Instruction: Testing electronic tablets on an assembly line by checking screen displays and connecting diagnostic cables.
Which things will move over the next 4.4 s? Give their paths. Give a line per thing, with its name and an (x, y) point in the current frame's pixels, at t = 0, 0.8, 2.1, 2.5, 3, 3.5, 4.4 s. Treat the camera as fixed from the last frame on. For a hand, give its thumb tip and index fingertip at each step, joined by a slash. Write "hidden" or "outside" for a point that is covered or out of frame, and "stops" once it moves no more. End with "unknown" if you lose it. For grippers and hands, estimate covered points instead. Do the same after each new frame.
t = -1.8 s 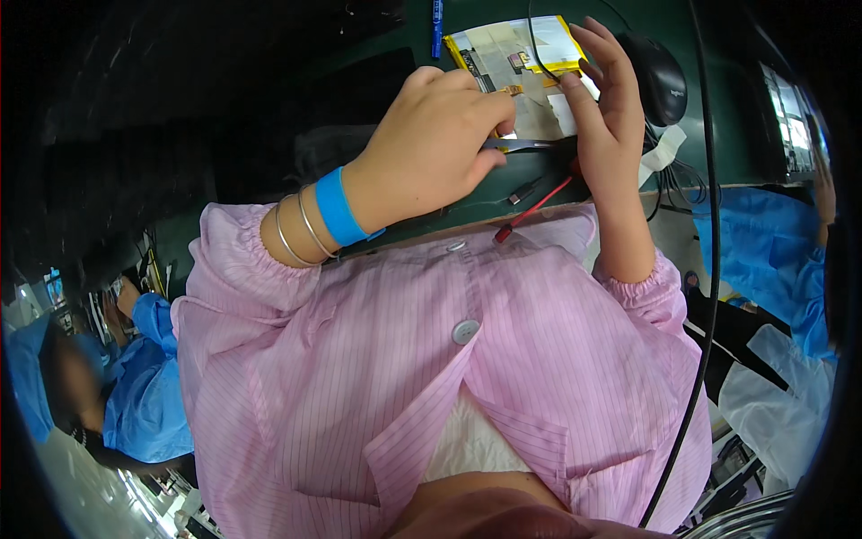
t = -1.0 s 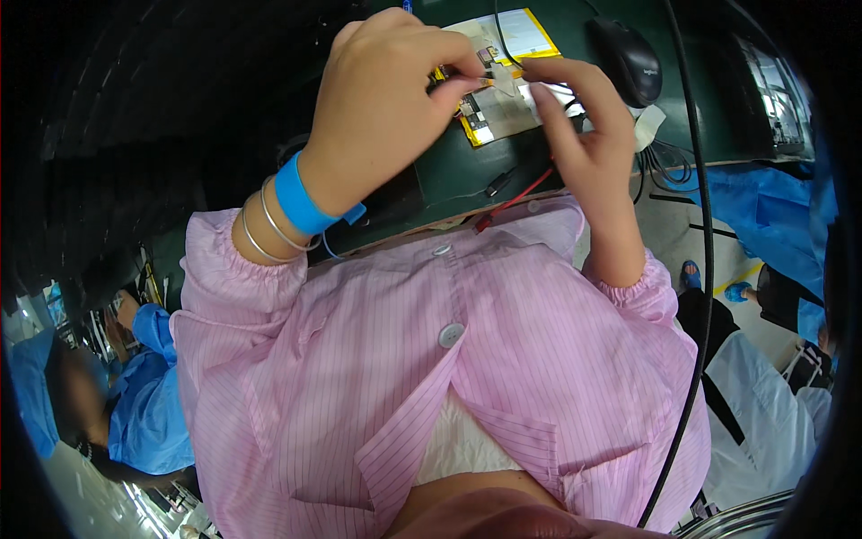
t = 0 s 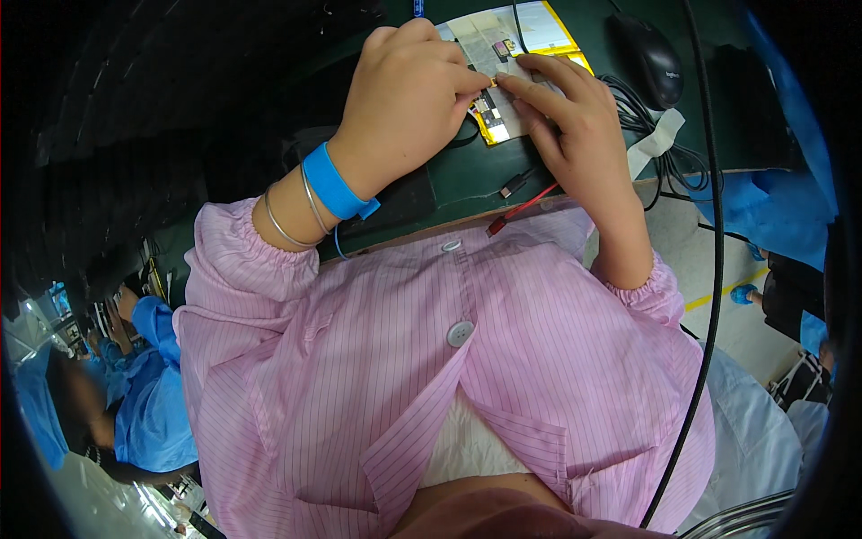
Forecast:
black tablet: (321, 135) (321, 135) (321, 135) (321, 135) (321, 135) (321, 135) (333, 162)
left hand: (471, 90)/(482, 80) (464, 101)/(485, 85) (202, 261)/(181, 237) (201, 270)/(183, 241) (244, 295)/(244, 252) (248, 274)/(232, 229) (203, 272)/(185, 232)

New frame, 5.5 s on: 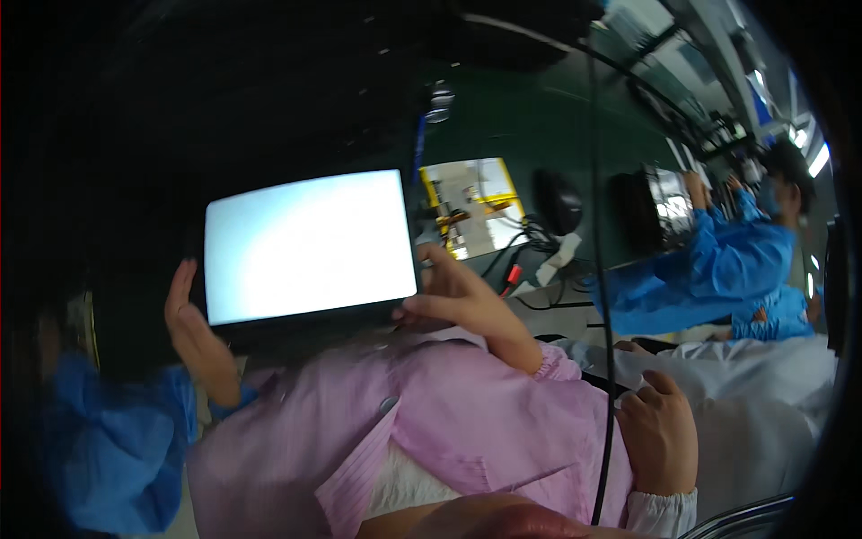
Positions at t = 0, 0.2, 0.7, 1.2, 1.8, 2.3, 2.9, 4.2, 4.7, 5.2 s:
black tablet: (310, 248) (308, 244) (300, 234) (306, 233) (304, 207) (301, 240) (312, 238) (313, 242) (304, 229) (316, 223)
clear protective film: (310, 248) (308, 244) (300, 234) (306, 233) (314, 341) (357, 403) (330, 419) (344, 399) (376, 410) (371, 392)
left hand: (180, 305)/(185, 265) (188, 298)/(188, 257) (169, 195)/(176, 175) (186, 181)/(187, 167) (290, 462)/(304, 469) outside outside outside (248, 536)/outside (248, 517)/(263, 518)
right hand: (408, 301)/(402, 262) (420, 300)/(415, 256) (420, 294)/(416, 250) (419, 298)/(406, 241) (431, 278)/(414, 221) (440, 278)/(410, 235) (474, 263)/(437, 221) (459, 264)/(426, 230) (449, 281)/(425, 228) (451, 286)/(431, 229)

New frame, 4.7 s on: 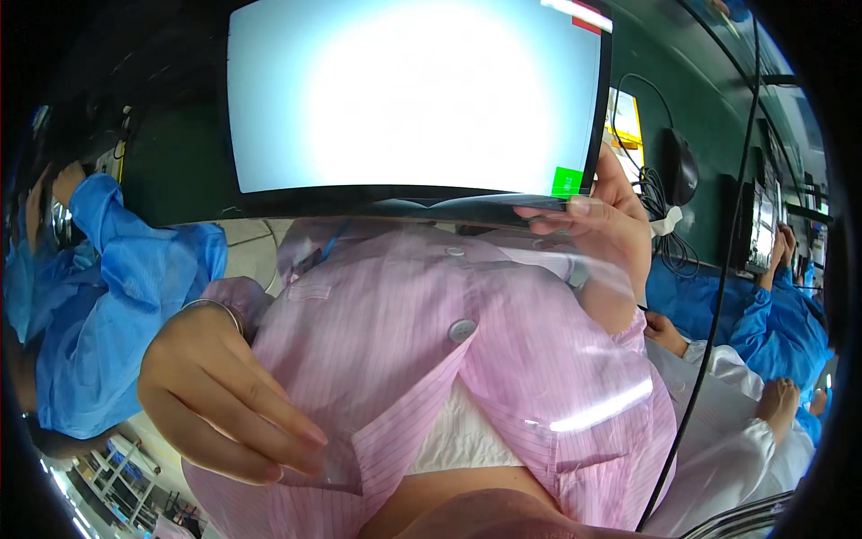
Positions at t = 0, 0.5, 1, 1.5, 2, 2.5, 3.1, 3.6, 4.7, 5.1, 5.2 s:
black tablet: (415, 92) (427, 91) (426, 90) (440, 80) (451, 85) (445, 87) (414, 100) (388, 115) stops
clear protective film: (465, 323) (459, 301) (460, 293) (455, 281) (447, 266) (421, 78) (414, 100) (388, 115) stops
left hand: (252, 452)/(268, 462) (257, 425)/(278, 434) (270, 413)/(295, 400) (323, 410)/(348, 405) (327, 378)/(349, 370) (251, 107)/(246, 66) (360, 147)/(358, 118) (240, 134)/(249, 101) (344, 208)/(354, 165) (324, 194)/(324, 140) (276, 172)/(269, 122)
right hand: (573, 200)/(554, 136) (568, 207)/(558, 140) (568, 209)/(555, 145) (591, 207)/(578, 147) (593, 200)/(584, 144) (588, 193)/(567, 130) (548, 187)/(531, 134) (542, 165)/(549, 144) (511, 162)/(519, 109) (536, 158)/(543, 114) (561, 148)/(558, 124)

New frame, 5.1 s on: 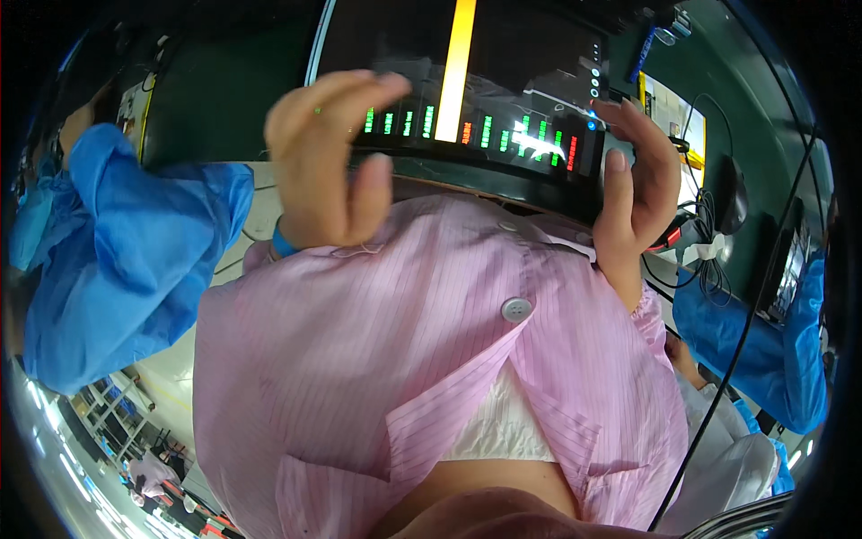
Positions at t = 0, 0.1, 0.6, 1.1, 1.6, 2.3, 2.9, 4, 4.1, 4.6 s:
black tablet: (465, 78) (465, 78) (465, 78) (465, 78) (465, 78) (465, 78) (463, 74) (465, 76) (468, 75) (480, 101)
clear protective film: (465, 78) (465, 78) (465, 78) (465, 78) (465, 78) (465, 78) (463, 74) (465, 76) (468, 75) (480, 101)
red USB adapter cable: (657, 248) (657, 248) (657, 248) (657, 248) (657, 248) (627, 226) (652, 180) (622, 149) (620, 148) (613, 169)
black USB cable: hidden hidden (626, 220) (626, 220) (665, 172) (670, 145) stops
left hand: (382, 148)/(391, 87) (327, 116)/(326, 59) (284, 67)/(275, 31) (287, 65)/(280, 30) (284, 66)/(276, 32) (288, 68)/(282, 33) (291, 66)/(281, 31) (298, 58)/(290, 15) (300, 57)/(294, 14) (318, 81)/(309, 30)
right hand: (612, 153)/(629, 111) (639, 149)/(640, 124) (682, 184)/(683, 178) (669, 194)/(675, 180) (663, 184)/(673, 174) (658, 229)/(683, 226) (649, 193)/(655, 181) (617, 136)/(622, 133) (616, 136)/(621, 131) (620, 165)/(627, 156)

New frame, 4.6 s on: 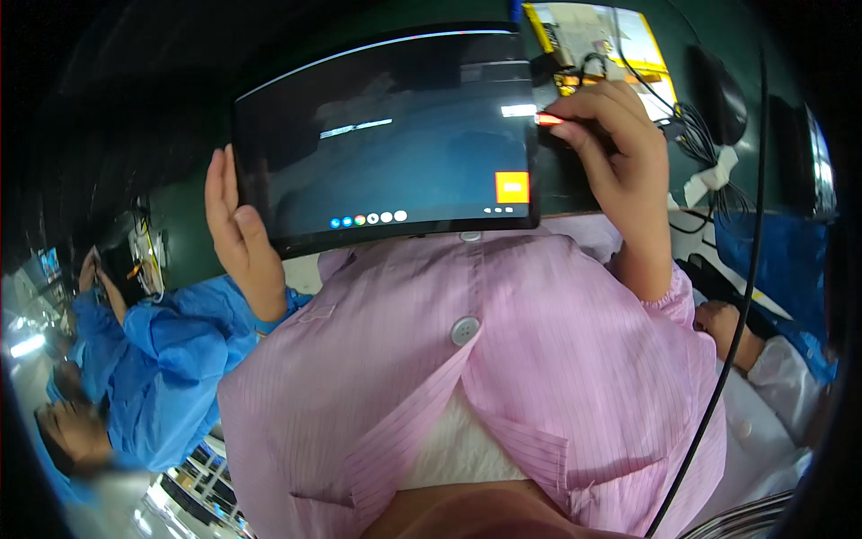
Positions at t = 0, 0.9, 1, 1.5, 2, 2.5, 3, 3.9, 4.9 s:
black tablet: (385, 135) (389, 137) (391, 136) (389, 136) (390, 134) (390, 140) (387, 136) (397, 133) (402, 128)
clear protective film: (385, 135) (389, 137) (391, 136) (389, 136) (390, 134) (390, 140) (387, 136) (397, 133) (402, 128)
red USB adapter cable: (572, 124) (598, 121) (598, 121) (624, 128) (624, 128) (584, 123) (621, 140) (547, 129) (538, 131)
black wired mouse: (718, 97) (718, 97) (718, 97) (713, 85) (709, 76) (716, 98) stops
left hand: (236, 203)/(218, 155) (230, 207)/(224, 152) (233, 204)/(231, 149) (235, 202)/(238, 148) (237, 201)/(236, 149) (233, 202)/(253, 154) (234, 193)/(248, 151) stops
right hand: (561, 124)/(562, 110) (566, 134)/(572, 110) (566, 134)/(571, 111) (708, 82)/(733, 72) (710, 81)/(748, 80) (570, 135)/(569, 108) (600, 137)/(606, 114) (562, 136)/(564, 114) (575, 137)/(572, 124)

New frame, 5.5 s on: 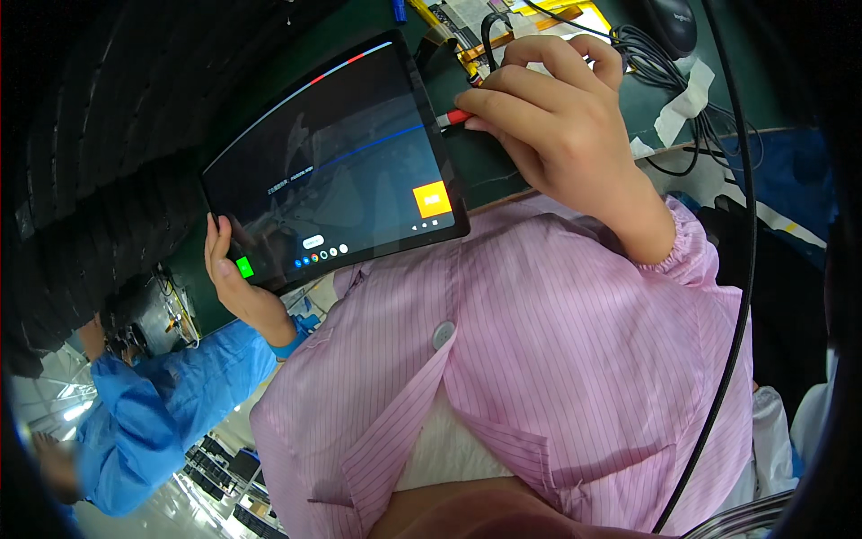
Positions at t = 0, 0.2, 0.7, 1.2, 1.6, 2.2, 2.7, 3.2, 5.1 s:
black tablet: (332, 165) (332, 166) (333, 167) (291, 204) (284, 213) stops
clear protective film: (332, 165) (332, 166) (333, 167) (291, 204) (284, 213) stops
red USB adapter cable: (485, 116) (482, 112) (491, 114) (542, 86) (600, 60) (600, 60) (600, 60) (600, 60) (617, 63)
black wired mouse: (669, 22) (669, 22) (669, 22) (669, 22) outside outside outside outside (644, 5)
right hand: (479, 118)/(470, 102) (477, 118)/(468, 99) (481, 128)/(474, 108) (497, 112)/(479, 90) unknown

